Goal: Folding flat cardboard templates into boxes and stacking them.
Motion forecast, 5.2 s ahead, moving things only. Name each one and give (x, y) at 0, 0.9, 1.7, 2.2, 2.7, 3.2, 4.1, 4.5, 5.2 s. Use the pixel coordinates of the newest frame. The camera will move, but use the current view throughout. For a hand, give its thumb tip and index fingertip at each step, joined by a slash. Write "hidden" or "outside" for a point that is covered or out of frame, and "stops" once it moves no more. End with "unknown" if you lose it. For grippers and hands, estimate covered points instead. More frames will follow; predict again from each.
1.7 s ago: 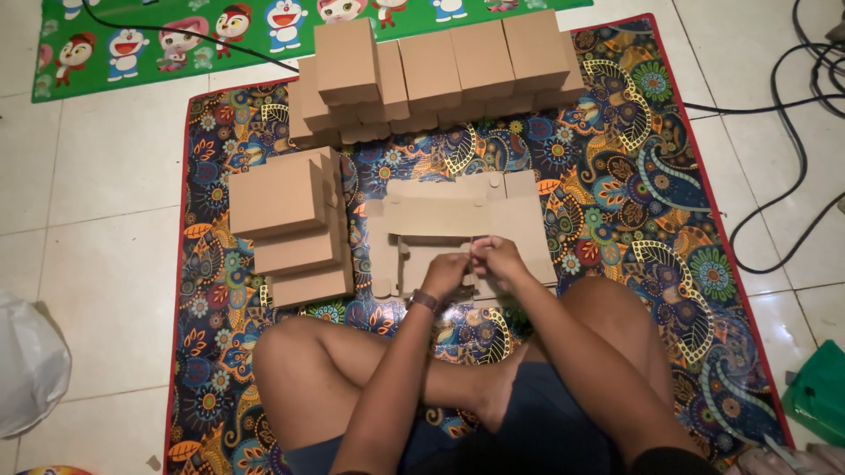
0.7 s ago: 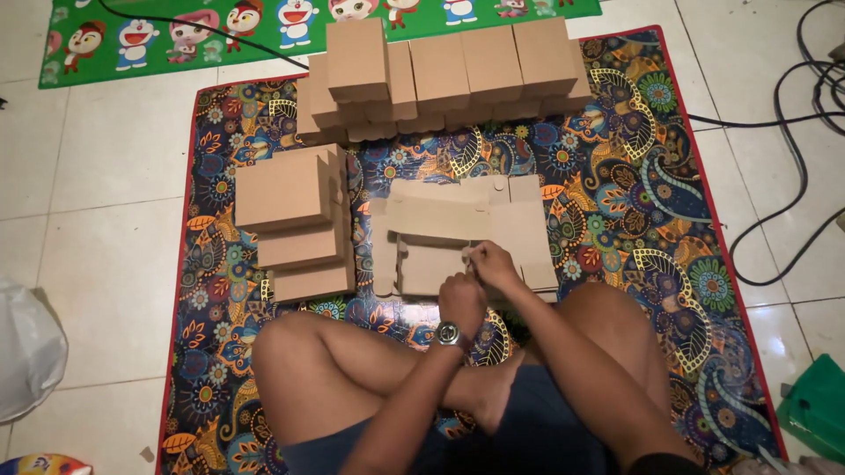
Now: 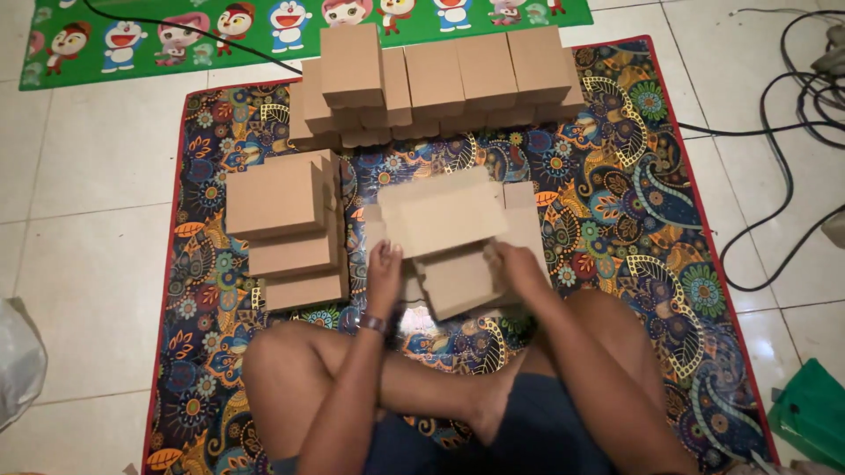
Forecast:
brown cardboard box: (452, 243) (467, 262) (469, 259) (471, 255) (477, 253) (468, 250) (431, 249) stops
left hand: (397, 248)/(381, 241) (431, 254)/(437, 249) (445, 247)/(443, 248) (456, 254)/(434, 229) (407, 234)/(400, 214) (422, 271)/(430, 256) (453, 235)/(454, 239) (455, 249)/(448, 255) (456, 249)/(458, 242)
right hand: (489, 254)/(487, 252) (477, 244)/(475, 248) (452, 252)/(454, 249) (455, 253)/(456, 248) (482, 243)/(498, 238) (515, 231)/(546, 220) (466, 247)/(467, 237) (477, 238)/(476, 236) (466, 244)/(466, 241)

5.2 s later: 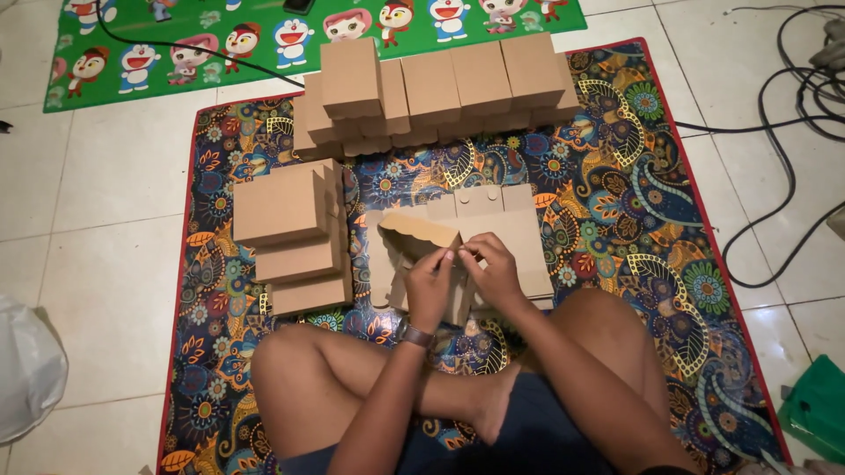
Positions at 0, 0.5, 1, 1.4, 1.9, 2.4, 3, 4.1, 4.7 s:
brown cardboard box: (425, 261) (426, 259) (428, 260) (430, 266) (440, 250) (440, 253) (437, 255) (442, 234) (428, 59)
left hand: (450, 255)/(453, 248) (450, 258)/(439, 245) (455, 261)/(457, 252) (420, 254)/(402, 240) (398, 240)/(402, 211) (402, 267)/(414, 256) (399, 277)/(406, 267) (405, 232)/(382, 209) (414, 228)/(406, 216)
right hand: (461, 250)/(462, 248) (460, 253)/(463, 248) (461, 252)/(463, 247) (470, 261)/(480, 234) (480, 234)/(475, 199) (482, 267)/(464, 250) (474, 276)/(461, 266) (487, 267)/(468, 243) (457, 86)/(441, 59)

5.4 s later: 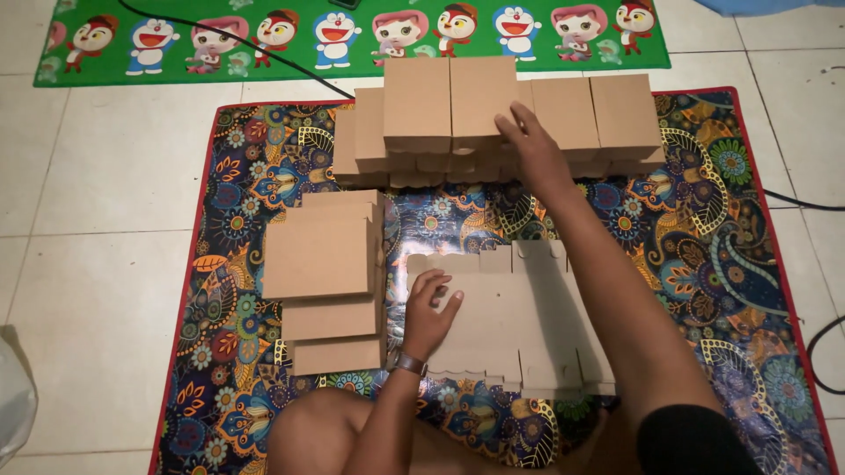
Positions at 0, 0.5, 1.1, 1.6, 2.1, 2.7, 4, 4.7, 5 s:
flat cardboard box template: (504, 315) (504, 315) (504, 315) (504, 315) (499, 315) (496, 308) (573, 224) (495, 290) (489, 293)
left hand: (461, 293)/(452, 279) (462, 293)/(452, 279) (458, 292)/(448, 279) (461, 324)/(451, 308) (454, 372)/(450, 355) (447, 358)/(442, 345) (472, 351)/(466, 339) (437, 348)/(432, 320) (442, 347)/(439, 322)
right hand: (508, 146)/(497, 119) (508, 151)/(496, 117) (526, 355)/(523, 312) (528, 381)/(514, 356) (541, 386)/(540, 367) (553, 362)/(547, 357) (583, 314)/(578, 295) (564, 344)/(575, 322) (548, 335)/(553, 325)

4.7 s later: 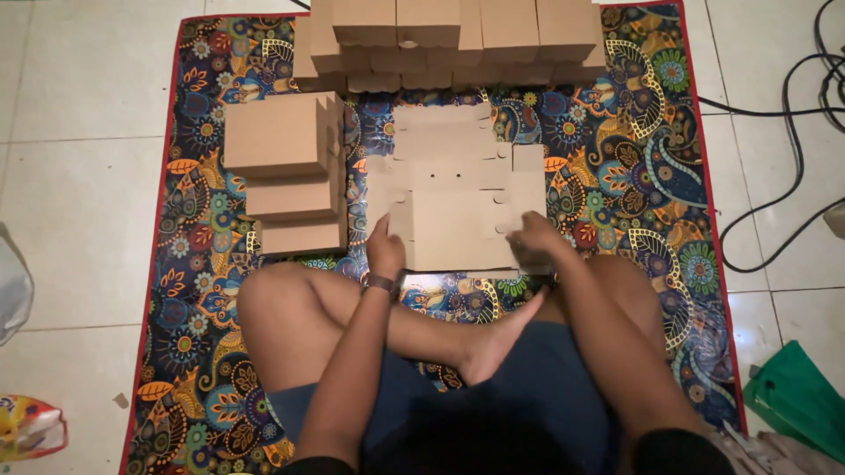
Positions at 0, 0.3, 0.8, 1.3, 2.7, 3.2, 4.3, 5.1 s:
left hand: (393, 238)/(389, 215) (396, 234)/(395, 213) (410, 246)/(415, 237) (445, 254)/(447, 225) (415, 220)/(419, 196) (405, 237)/(416, 209) (425, 237)/(414, 220) (434, 219)/(426, 199)
right hand: (510, 237)/(523, 222) (497, 231)/(502, 223) (471, 262)/(459, 227) (472, 264)/(455, 224) (456, 241)/(450, 231) (458, 243)/(451, 232) (467, 243)/(463, 241) (476, 229)/(462, 209)

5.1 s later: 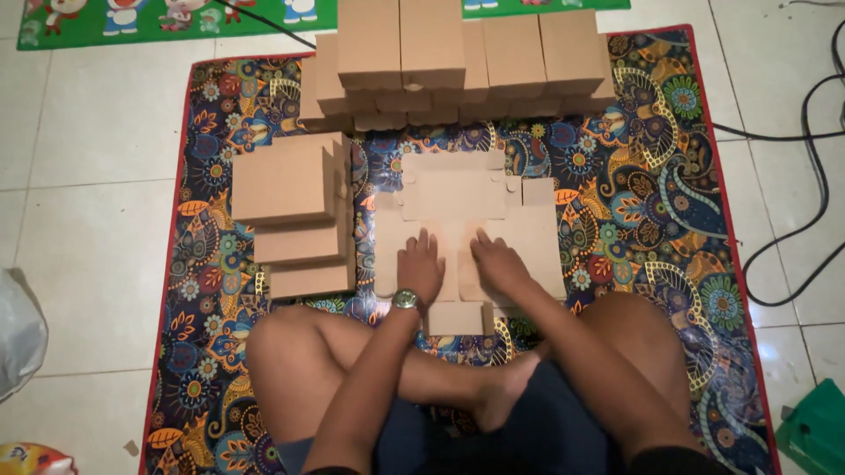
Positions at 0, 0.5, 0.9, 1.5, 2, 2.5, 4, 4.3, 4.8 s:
flat cardboard box template: (454, 237) (454, 241) (456, 273) (459, 293) (458, 292) (458, 291) (458, 246) (455, 242) (458, 234)
left hand: (443, 259)/(433, 238) (443, 262)/(433, 249) (421, 272)/(420, 287) (437, 251)/(438, 252) (425, 247)/(417, 244) (437, 253)/(435, 226) (451, 334)/(444, 305) (434, 296)/(442, 277) (447, 308)/(448, 280)
right hand: (486, 268)/(471, 246) (470, 255)/(476, 249) (491, 287)/(484, 282) (480, 247)/(476, 234) (481, 257)/(484, 236) (483, 258)/(477, 223) (489, 321)/(489, 313) (483, 289)/(482, 278) (484, 288)/(478, 275)

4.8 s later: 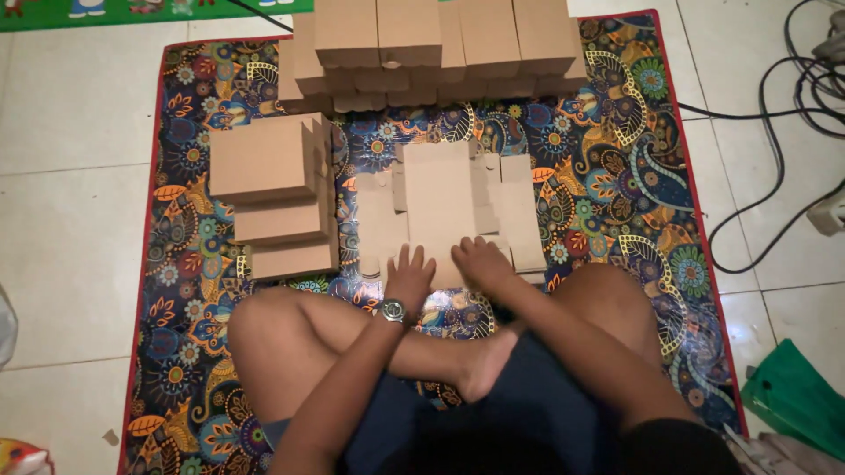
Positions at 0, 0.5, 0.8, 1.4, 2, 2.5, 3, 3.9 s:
flat cardboard box template: (440, 216) (445, 222) (447, 217) (442, 223) (434, 223) (434, 224) (435, 225) (441, 262)
left hand: (430, 290)/(431, 263) (435, 297)/(419, 250) (428, 277)/(414, 268) (424, 261)/(417, 239) (432, 267)/(413, 241) (417, 267)/(410, 236) (375, 220)/(383, 211) (411, 224)/(385, 193)
right hand: (466, 270)/(460, 257) (485, 299)/(462, 247) (486, 267)/(474, 263) (462, 256)/(464, 215) (434, 265)/(449, 219) (465, 259)/(450, 219) (477, 289)/(469, 263) (469, 231)/(479, 184)

